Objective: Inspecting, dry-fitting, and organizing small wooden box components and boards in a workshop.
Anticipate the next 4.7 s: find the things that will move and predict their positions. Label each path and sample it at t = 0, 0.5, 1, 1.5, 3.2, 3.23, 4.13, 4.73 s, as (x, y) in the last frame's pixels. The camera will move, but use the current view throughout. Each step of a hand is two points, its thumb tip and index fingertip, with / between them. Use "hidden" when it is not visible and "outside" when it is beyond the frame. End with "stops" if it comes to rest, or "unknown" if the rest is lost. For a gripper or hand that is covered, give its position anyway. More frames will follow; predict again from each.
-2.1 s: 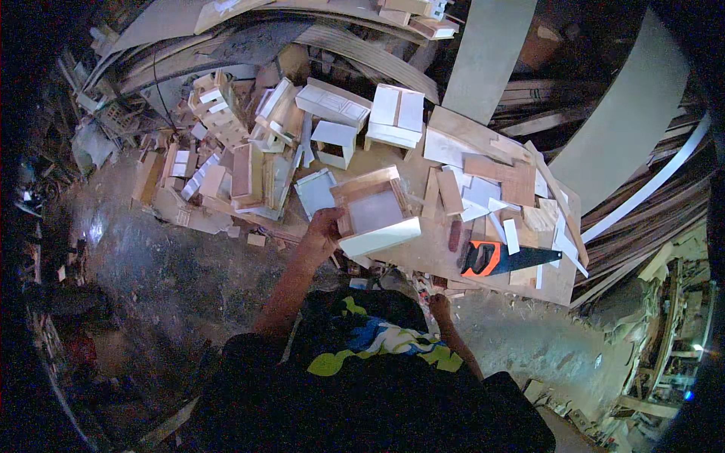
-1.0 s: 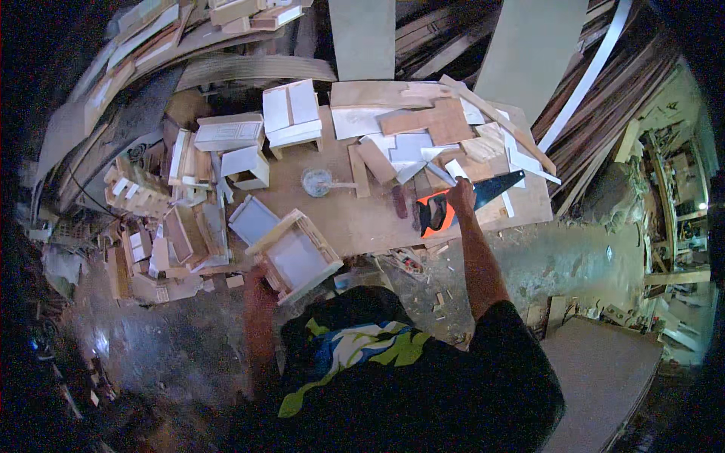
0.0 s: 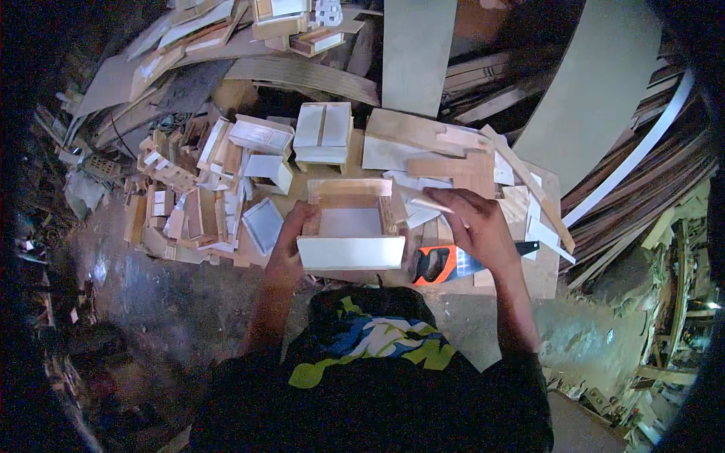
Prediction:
thin plywood strip with one white face: (431, 205) (436, 199) (436, 194) (434, 192) (442, 208) (441, 207) (451, 203) (433, 212)
left hand: (321, 230)/(312, 201) (322, 203)/(328, 185) (314, 201)/(326, 187) (313, 203)/(327, 187) (315, 209)/(329, 189) (314, 209)/(328, 189) (315, 207)/(329, 187) (314, 207)/(320, 191)
right hand: (451, 211)/(439, 191) (469, 208)/(443, 186) (471, 208)/(442, 184) (470, 209)/(442, 186) (461, 215)/(450, 199) (462, 215)/(451, 200) (469, 208)/(453, 190) (469, 220)/(443, 199)

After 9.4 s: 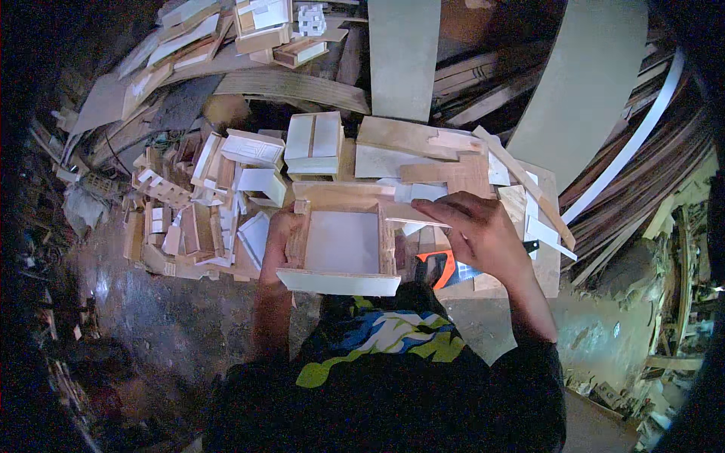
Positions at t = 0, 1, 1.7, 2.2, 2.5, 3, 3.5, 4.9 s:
thin plywood strip with one white face: (416, 215) (429, 213) (427, 217) (431, 214) (422, 216) (420, 216) (419, 216) (437, 213)
right hand: (456, 225)/(423, 208) (454, 224)/(440, 211) (455, 227)/(436, 212) (460, 225)/(439, 211) (451, 226)/(434, 212) (447, 224)/(433, 211) (447, 226)/(431, 212) (465, 226)/(444, 207)

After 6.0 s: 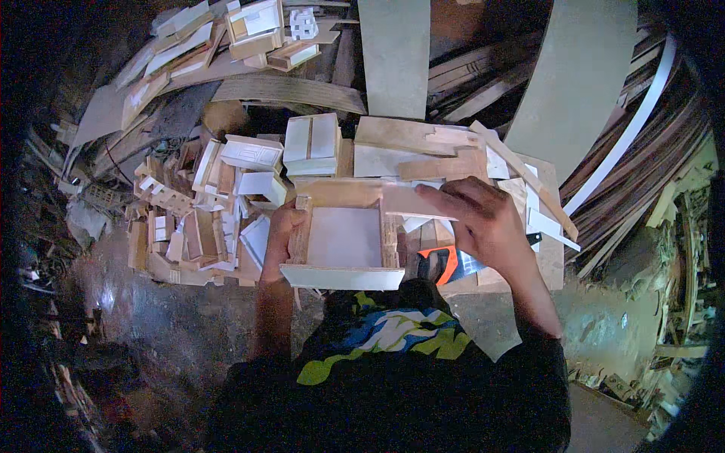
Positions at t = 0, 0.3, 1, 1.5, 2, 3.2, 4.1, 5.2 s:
small wooden drawer with white front: (343, 234) (344, 236) (344, 233) (343, 239) (339, 241) (351, 271) (322, 281) (322, 294)
thin plywood strip with one white face: (418, 202) (418, 205) (413, 210) (427, 209) (464, 182) (329, 227) (293, 243) (290, 256)
left hand: (303, 213)/(313, 197) (307, 213)/(315, 196) (303, 213)/(313, 196) (306, 212)/(314, 197) (311, 211)/(314, 196) (316, 241)/(323, 221) (290, 253)/(305, 238) (290, 267)/(306, 249)
right hand: (460, 214)/(428, 192) (461, 216)/(428, 194) (459, 214)/(424, 196) (445, 218)/(436, 206) (477, 207)/(471, 196) (364, 239)/(355, 224) (326, 258)/(315, 242) (321, 273)/(314, 256)

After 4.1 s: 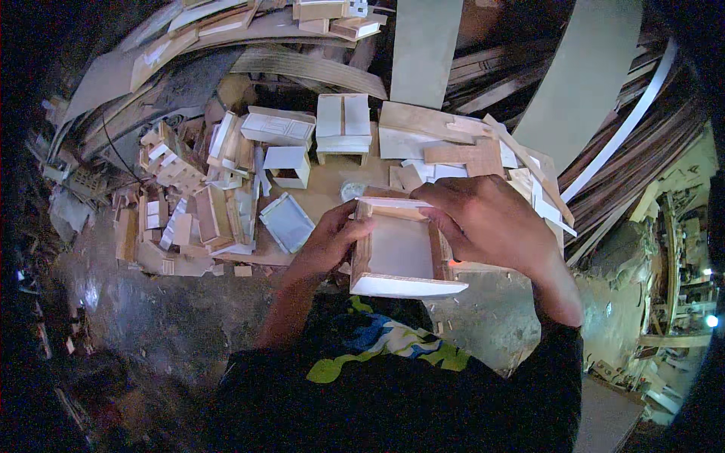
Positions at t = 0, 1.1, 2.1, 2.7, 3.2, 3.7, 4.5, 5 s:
small wooden drawer with white front: (400, 248) (402, 260) (403, 268) (403, 270) (409, 271) (417, 279) (406, 266) (403, 261)
thin plywood strip with one white face: (399, 202) (400, 214) (395, 223) (401, 230) (411, 231) (413, 235) (401, 221) (397, 213)
left hand: (372, 218)/(375, 206) (375, 233)/(378, 217) (375, 245)/(382, 228) (375, 253)/(377, 226) (380, 247)/(387, 229) (392, 267)/(397, 236) (377, 239)/(386, 225) (376, 246)/(382, 213)
right hand: (438, 215)/(424, 201) (438, 228)/(426, 213) (436, 235)/(423, 219) (442, 242)/(429, 226) (454, 246)/(443, 232) (466, 262)/(446, 232) (449, 242)/(434, 218) (447, 235)/(431, 210)

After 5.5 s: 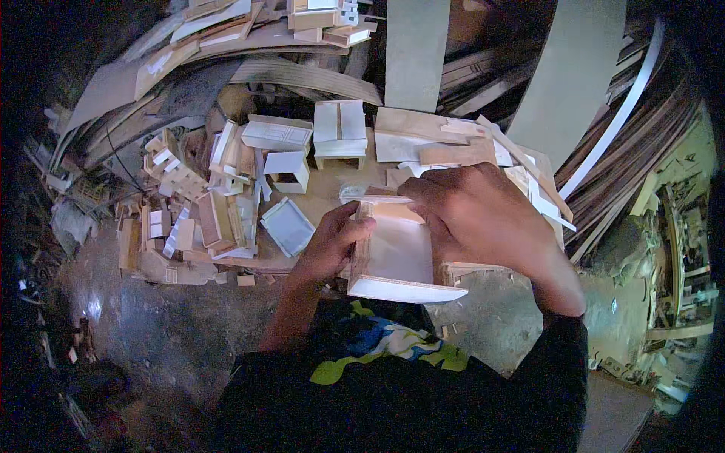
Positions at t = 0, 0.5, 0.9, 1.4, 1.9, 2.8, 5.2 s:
small wooden drawer with white front: (399, 249) (405, 245) (412, 243) (415, 247) (421, 243) (397, 249) (460, 200)
thin plywood strip with one white face: (386, 198) (405, 196) (416, 185) (407, 193) (404, 195) (374, 209) (477, 133)
left hand: (370, 222)/(379, 210) (377, 227)/(386, 207) (383, 217)/(398, 204) (385, 220)/(398, 209) (397, 224)/(397, 213) (388, 223)/(379, 215) (438, 166)/(441, 173)
right hand: (442, 218)/(420, 194) (447, 215)/(435, 195) (458, 202)/(449, 188) (456, 212)/(444, 192) (451, 223)/(441, 202) (432, 233)/(417, 212) (512, 136)/(500, 127)

